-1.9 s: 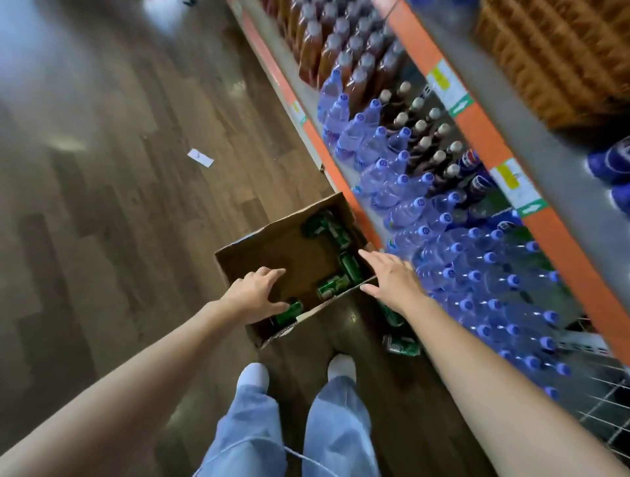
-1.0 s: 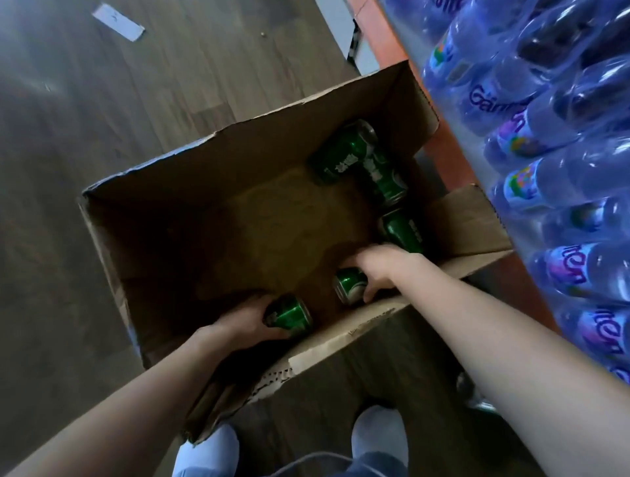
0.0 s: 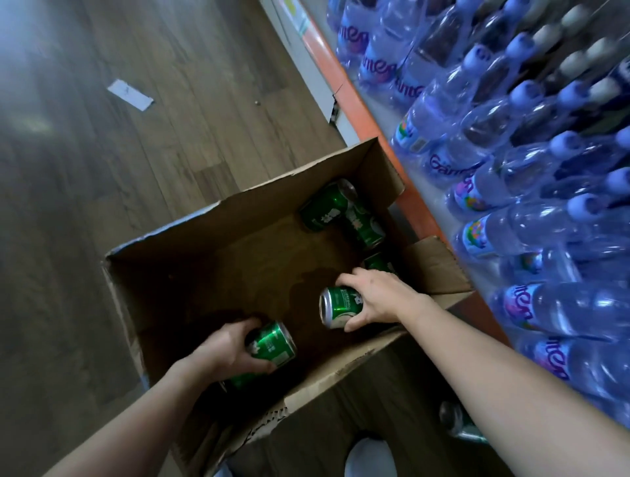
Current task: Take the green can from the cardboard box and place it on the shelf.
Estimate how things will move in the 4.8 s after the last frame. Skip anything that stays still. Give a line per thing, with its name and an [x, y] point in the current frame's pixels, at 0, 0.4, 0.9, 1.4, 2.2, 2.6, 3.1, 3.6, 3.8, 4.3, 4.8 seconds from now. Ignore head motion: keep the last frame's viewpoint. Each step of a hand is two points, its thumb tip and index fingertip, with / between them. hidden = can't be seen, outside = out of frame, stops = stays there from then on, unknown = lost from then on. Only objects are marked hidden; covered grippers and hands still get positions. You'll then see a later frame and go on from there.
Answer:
green beer can: [259, 354] [225, 316] hidden hidden hidden hidden hidden hidden hidden hidden hidden
green beer can: [348, 305] [410, 264] hidden hidden hidden hidden hidden hidden hidden hidden hidden
left hand: [275, 365]/[264, 323] [256, 340]/[246, 270] unknown
right hand: [342, 328]/[335, 283] [390, 306]/[381, 224] unknown

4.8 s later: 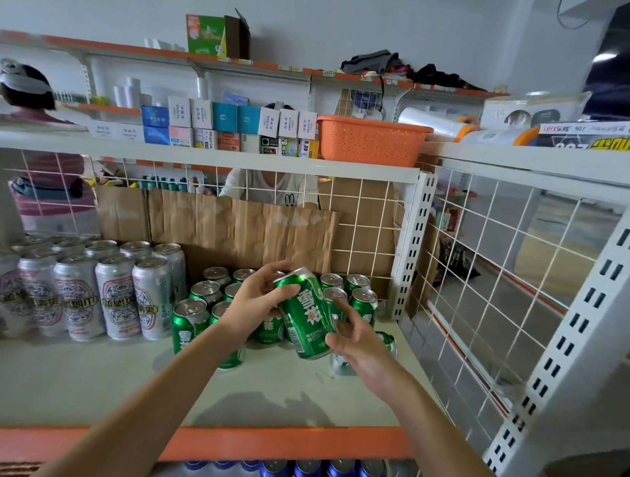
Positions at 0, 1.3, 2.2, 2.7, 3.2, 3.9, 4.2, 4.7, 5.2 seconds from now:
green beer can: [306, 314] [293, 337] [270, 344] [269, 344] [264, 338] stops
left hand: [298, 289]/[298, 265] [307, 313]/[296, 298] [283, 330]/[270, 312] [276, 334]/[289, 310] [268, 328]/[283, 308] [294, 345]/[309, 317] [308, 410]/[313, 368] [315, 410]/[307, 374] [303, 404]/[308, 374]
right hand: [320, 345]/[323, 300] [289, 374]/[299, 341] [297, 408]/[306, 373] [304, 407]/[306, 373] [299, 403]/[308, 374] [319, 378]/[319, 355] [362, 361]/[361, 337] [371, 372]/[387, 327] [364, 368]/[383, 339]

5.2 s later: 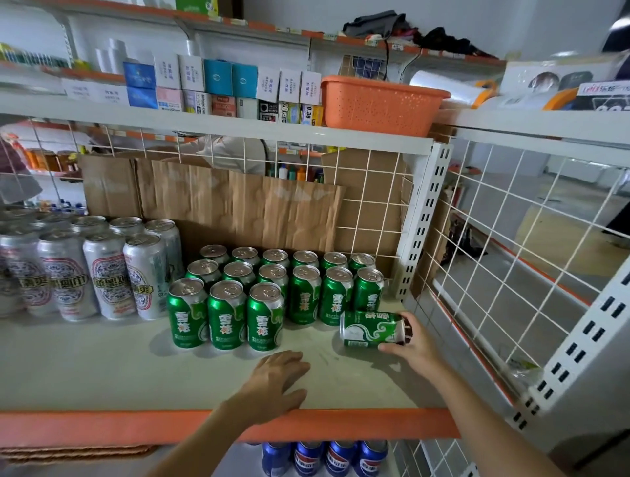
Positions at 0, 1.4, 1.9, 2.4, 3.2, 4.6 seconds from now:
green beer can: [374, 329] [344, 350] [349, 358] [337, 372] [334, 342] [301, 316]
left hand: [307, 386]/[312, 356] [336, 357]/[329, 331] [342, 364]/[327, 319] [339, 332]/[335, 307] [296, 334]/[297, 308] [282, 399]/[284, 360]
right hand: [371, 349]/[389, 320] [344, 373]/[343, 333] [353, 369]/[350, 329] [342, 375]/[342, 337] [319, 373]/[340, 333] [292, 344]/[311, 314]

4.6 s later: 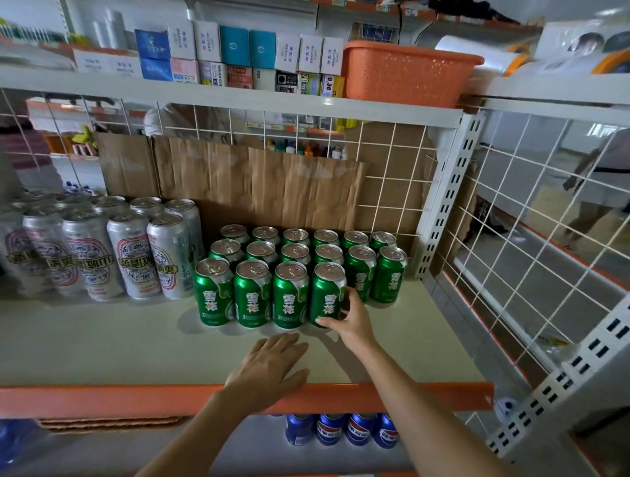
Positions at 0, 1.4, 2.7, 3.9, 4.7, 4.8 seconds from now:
left hand: [314, 373]/[310, 336] outside outside outside outside outside
right hand: [316, 322]/[333, 293] outside/[352, 426] outside outside outside outside

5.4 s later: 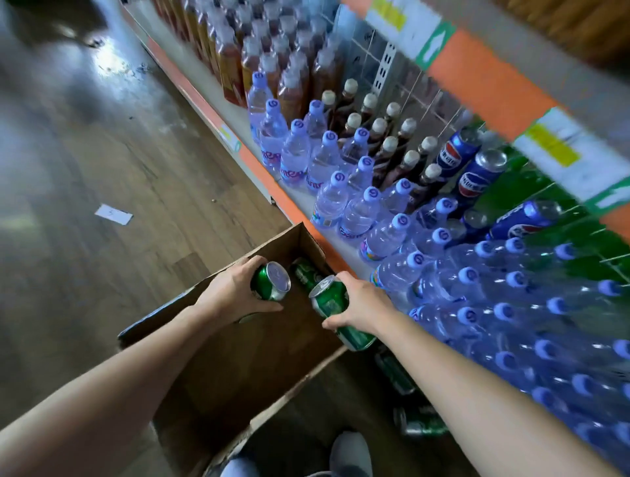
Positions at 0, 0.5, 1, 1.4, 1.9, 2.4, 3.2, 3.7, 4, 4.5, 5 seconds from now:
green beer can: [342, 313] [491, 251] hidden hidden hidden hidden hidden hidden hidden hidden hidden
left hand: [286, 309]/[269, 266] [293, 238]/[283, 127] unknown
right hand: [321, 324]/[335, 280] [420, 288]/[435, 176] unknown

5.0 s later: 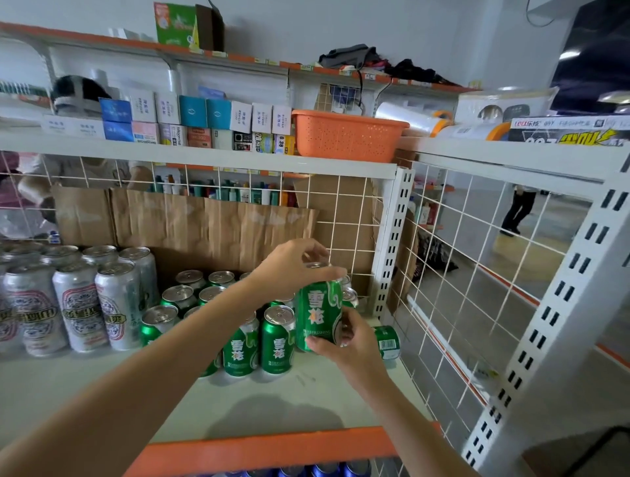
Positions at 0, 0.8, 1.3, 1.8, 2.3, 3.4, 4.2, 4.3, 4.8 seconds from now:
green beer can: [318, 310] [312, 338] [317, 351] [316, 344] [316, 343] [308, 343] stops
green beer can: [374, 344] [374, 344] [374, 344] [374, 344] [374, 344] [374, 344] [360, 345] [363, 346] [366, 337]
left hand: [345, 272]/[329, 258] [332, 327]/[334, 296] [332, 346]/[334, 315] [330, 337]/[333, 307] [330, 335]/[333, 305] [311, 417]/[316, 398] [306, 417]/[316, 391] [306, 417]/[316, 391] [321, 380]/[321, 348]
right hand: [305, 348]/[319, 314] [323, 384]/[337, 344] [342, 408]/[351, 365] [336, 405]/[351, 372] [343, 407]/[350, 373] [357, 385]/[364, 359] [375, 362]/[367, 322] [374, 364]/[371, 324] [355, 366]/[382, 332]

